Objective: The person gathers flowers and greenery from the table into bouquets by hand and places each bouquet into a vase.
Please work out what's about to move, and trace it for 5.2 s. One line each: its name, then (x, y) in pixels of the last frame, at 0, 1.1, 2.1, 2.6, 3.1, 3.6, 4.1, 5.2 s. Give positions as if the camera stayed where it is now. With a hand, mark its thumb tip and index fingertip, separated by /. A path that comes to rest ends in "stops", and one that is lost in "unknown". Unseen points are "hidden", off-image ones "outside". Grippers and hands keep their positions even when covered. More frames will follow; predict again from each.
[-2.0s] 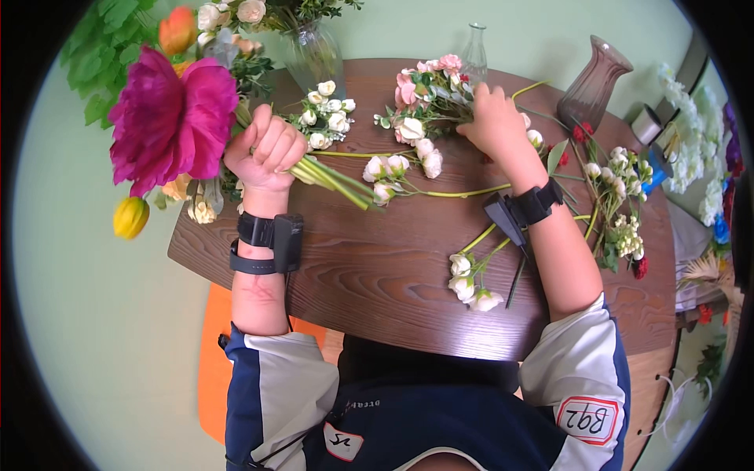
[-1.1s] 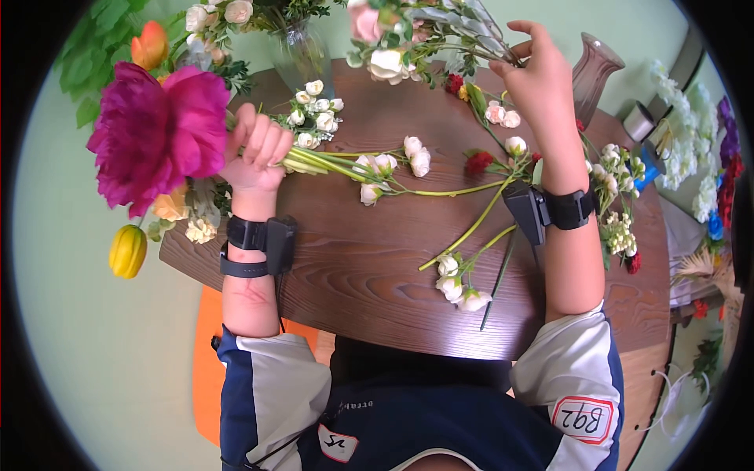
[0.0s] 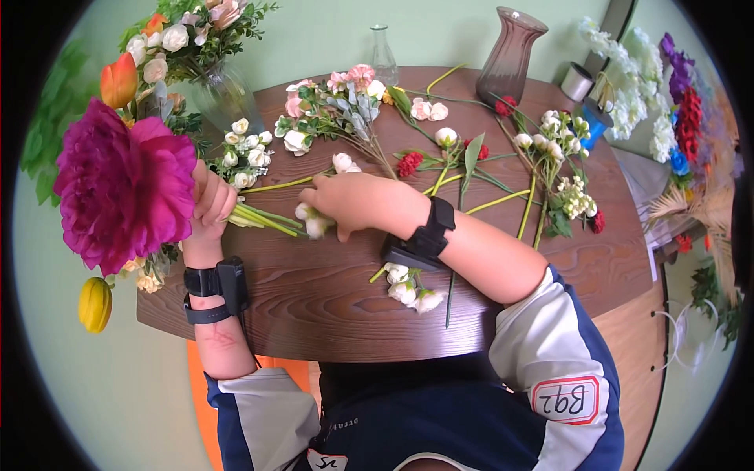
mixed bouquet with magenta peony and tulips: (141, 188) (139, 210) (114, 205) (131, 192) (136, 215) (145, 202) (156, 205) (174, 183)
white rose bunch with greenery: (245, 153) (245, 153) (228, 170) (291, 156) (357, 116) (371, 158) (366, 149) (408, 96)
pale pink three-bloom stem: (316, 214) (381, 166) stops
white two-bloom stem: (345, 165) (349, 146) stops
left hand: (192, 179)/(191, 197) (197, 189)/(194, 207) (150, 191)/(164, 205) (165, 181)/(171, 193) (169, 210)/(184, 216) (173, 217)/(197, 218) (190, 195)/(212, 215) (203, 199)/(229, 214)
right hand: (342, 234)/(312, 203) (397, 126)/(397, 118) (246, 171)/(219, 164) (311, 124)/(301, 126) (393, 82)/(386, 76) (392, 119)/(373, 99) (302, 180)/(291, 202) (351, 129)/(359, 136)

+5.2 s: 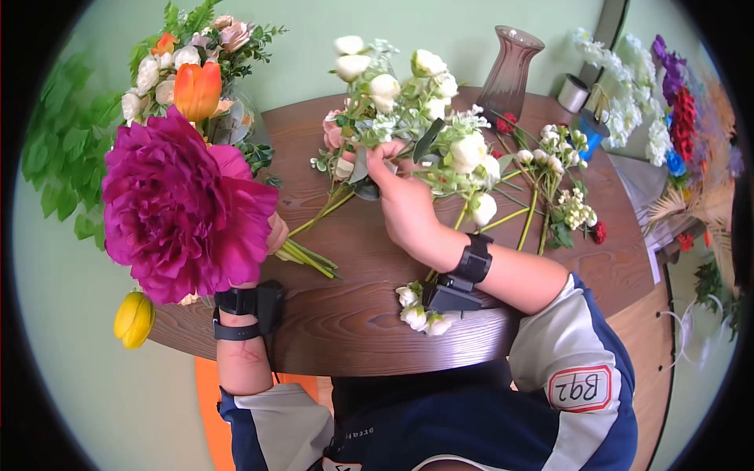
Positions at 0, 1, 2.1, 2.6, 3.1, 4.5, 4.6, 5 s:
mixed bouquet with magenta peony and tulips: (194, 206) (229, 211) (252, 211) (249, 189) (196, 180) (225, 213) (224, 206) (220, 200)
white rose bunch with greenery: (418, 124) (342, 214) (363, 217) (351, 216) (215, 130) (261, 190) (256, 185) (268, 170)
left hand: (225, 222)/(249, 236) (250, 269)/(280, 285) (231, 362)/(258, 374) (255, 261)/(282, 282) (235, 200)/(279, 209) (290, 263)/(293, 255) (287, 271)/(291, 260) (279, 243)/(292, 256)
right hand: (366, 155)/(374, 162) (354, 232)/(313, 198) (322, 271)/(311, 241) (315, 265)/(309, 250) (304, 270)/(314, 220) (302, 299)/(319, 298) (305, 295)/(315, 293) (306, 295)/(303, 284)

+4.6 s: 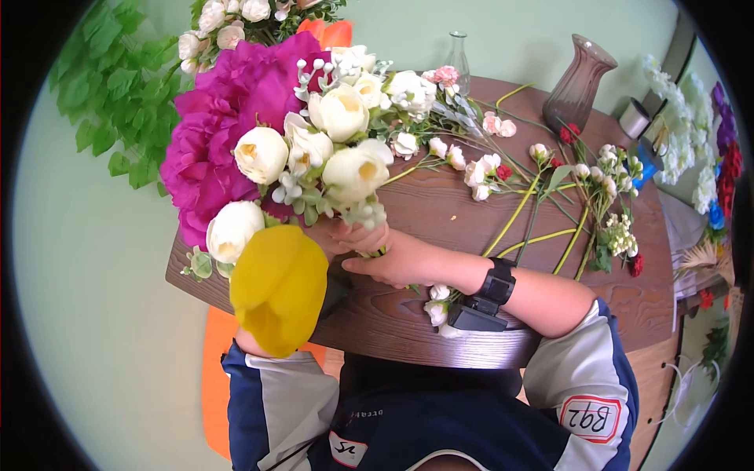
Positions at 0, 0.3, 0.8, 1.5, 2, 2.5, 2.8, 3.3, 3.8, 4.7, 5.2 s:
mixed bouquet with magenta peony and tulips: (277, 159) (274, 153) (264, 150) (266, 136) (267, 132) (289, 129) (292, 134) (297, 135) (295, 126) (304, 131) (305, 138)
white rose bunch with greenery: (320, 141) (333, 130) (309, 85) (317, 70) (320, 69) (326, 76) (357, 88) (369, 82) (345, 69) (364, 74) (385, 63)
pale pink three-bloom stem: (482, 174) (482, 174) (482, 174) (482, 174) (482, 174) (482, 174) (507, 99) (535, 93) (606, 63) (735, 224) (399, 151)
single white bud on a long stem: (538, 153) (538, 153) (538, 153) (538, 153) (538, 153) (538, 153) (542, 72) (571, 98) (625, 96) (631, 219) (631, 219)
red carnation stem with long leaves: (556, 166) (556, 166) (556, 166) (556, 166) (574, 121) (579, 131) stops
left hand: (337, 238)/(341, 227) (332, 207)/(342, 224) (332, 192)/(333, 205) (323, 161)/(324, 181) (325, 162)/(322, 178) (351, 180)/(344, 195) (348, 194)/(346, 204) (358, 193)/(349, 203) (353, 188)/(349, 196) (358, 189)/(353, 198) (355, 210)/(336, 173)
right hand: (344, 266)/(354, 265) (344, 266)/(343, 253) (380, 257)/(383, 222) (546, 206)/(565, 212) (550, 158)/(551, 167) (528, 198)/(530, 189) (551, 150)/(554, 144) (575, 133)/(572, 121) (608, 117)/(602, 98) (660, 146)/(650, 142) (362, 166)/(359, 152)

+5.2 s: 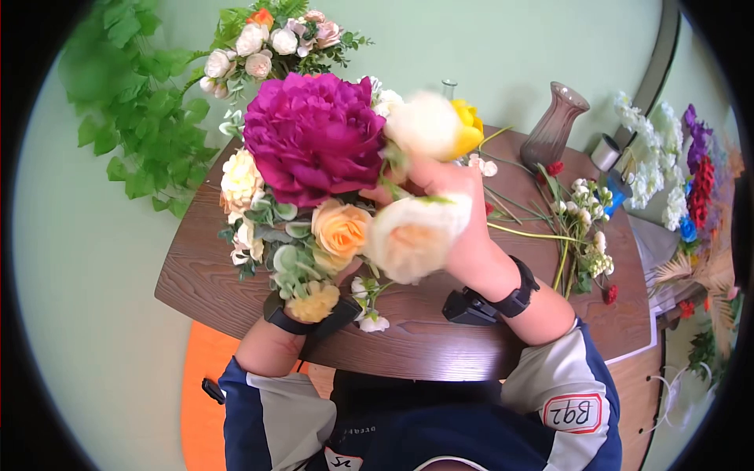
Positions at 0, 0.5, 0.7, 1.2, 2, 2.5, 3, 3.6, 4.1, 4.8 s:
mixed bouquet with magenta peony and tulips: (312, 171) (304, 161) (315, 160) (264, 153) (256, 172) (277, 174) (322, 187) (314, 185) (293, 174) (298, 187)
white rose bunch with greenery: (395, 110) (404, 103) (419, 108) (316, 85) (298, 105) (326, 130) (418, 157) (398, 151) (357, 117) (362, 148)
pale pink three-bloom stem: (418, 188) (390, 183) (382, 196) (281, 189) (271, 208) (247, 267) (357, 270) (349, 269) (312, 239) (282, 270)
cream-white three-bloom stem: (369, 306) (369, 306) (369, 306) (369, 306) (364, 274) (431, 214) (462, 201) (439, 196) (422, 150) (416, 210)
left hand: (354, 241)/(339, 206) (343, 249)/(326, 206) (346, 241)/(325, 204) (313, 186)/(320, 195) (321, 192)/(315, 208) (329, 223)/(339, 229) (339, 240)/(361, 220) (305, 294)/(325, 273) (338, 211)/(352, 197) (337, 220)/(332, 235)
right hand: (388, 199)/(387, 187) (355, 211)/(375, 204) (355, 216)/(362, 201) (376, 213)/(386, 208) (436, 235)/(435, 230) (409, 234)/(401, 215) (395, 248)/(385, 219) (392, 238)/(391, 207) (362, 252)/(369, 222) (355, 273)/(349, 261)

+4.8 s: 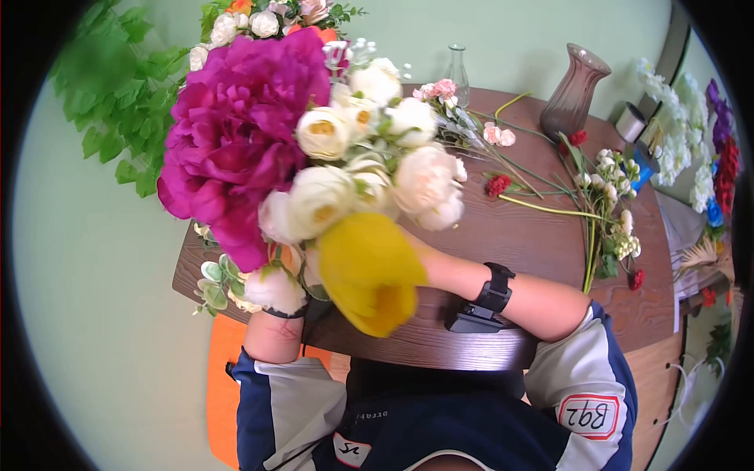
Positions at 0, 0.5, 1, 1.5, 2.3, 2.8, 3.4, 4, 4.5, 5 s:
mixed bouquet with magenta peony and tulips: (289, 171) (277, 155) (272, 157) (275, 156) (291, 149) (285, 152) (285, 149) (289, 152) (322, 149) (338, 150)
white rose bunch with greenery: (353, 124) (315, 106) (307, 107) (312, 107) (329, 84) (330, 85) (322, 80) (343, 79) (424, 95) (444, 89)
pale pink three-bloom stem: (283, 257) hidden hidden hidden (294, 183) (295, 185) (297, 173) (321, 174) (381, 198) (375, 192)
cream-white three-bloom stem: (418, 186) (356, 158) (344, 165) (352, 157) (397, 123) (400, 126) (396, 119) hidden hidden hidden
pink two-bloom stem: (498, 135) (498, 135) (499, 140) (499, 144) (492, 154) (515, 65) (502, 172) (445, 178) (425, 207) (417, 226)
left hand: (331, 203)/(328, 219) (336, 202)/(328, 223) (330, 204)/(323, 215) (334, 202)/(357, 196) (324, 168)/(335, 196) (325, 171)/(336, 196) (329, 176)/(332, 197) (322, 180)/(340, 176) (295, 258)/(309, 256) (342, 187)/(351, 176)
right hand: (354, 258)/(349, 245) (357, 256)/(363, 246) (464, 120)/(476, 112) (492, 127)/(488, 121) (498, 146)/(493, 139) (512, 78)/(508, 63) (462, 171)/(471, 153) (379, 205)/(364, 170) (388, 204)/(371, 187) (377, 225)/(368, 196)

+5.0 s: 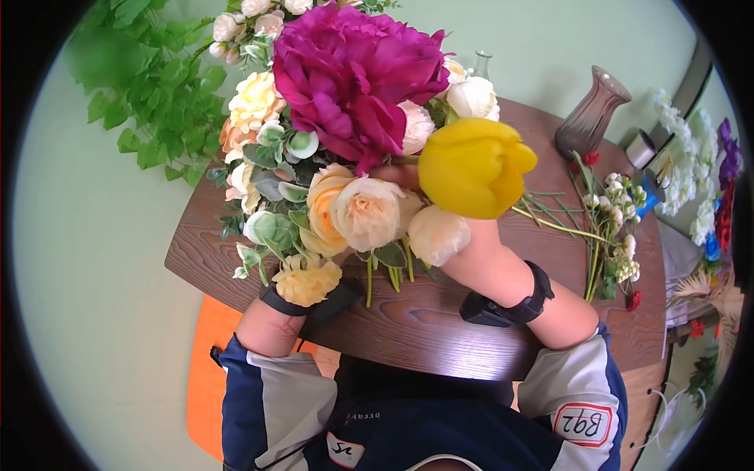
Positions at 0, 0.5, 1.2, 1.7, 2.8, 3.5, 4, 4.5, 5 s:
mixed bouquet with magenta peony and tulips: (353, 141) (349, 139) (346, 138) (336, 140) (359, 148) (201, 126) (229, 128) (269, 135) (291, 139)
white rose bunch with greenery: (469, 94) (458, 87) (439, 78) (426, 71) (475, 99) (246, 52) (278, 58) (343, 61) (361, 70)
pale pink three-bloom stem: (386, 188) (390, 175) (370, 151) (365, 149) (391, 183) (179, 143) (218, 145) (263, 161) (284, 185)
cream-white three-bloom stem: hidden hidden hidden hidden hidden (229, 105) (270, 108) (328, 129) (359, 157)
pink two-bloom stem: (442, 230) (448, 211) (430, 192) (445, 167) (454, 196) hidden hidden hidden hidden
single white bud on a long stem: (629, 245) (629, 245) (629, 245) (629, 245) (629, 245) (629, 245) (629, 245) (620, 233) (610, 222)
left hand: (354, 180)/(364, 170) (343, 203)/(344, 176) (366, 204)/(361, 188) (374, 179)/(375, 186) (318, 188)/(344, 207) (270, 140)/(260, 152) (296, 145)/(283, 152) (343, 163)/(328, 172) (341, 168)/(344, 195)
right hand: (398, 224)/(393, 193) (394, 214)/(391, 175) (405, 205)/(398, 164) (440, 174)/(440, 136) (413, 198)/(420, 168) (405, 248)/(401, 230) (495, 271)/(482, 212) (617, 236)/(619, 221) (557, 225)/(572, 224)

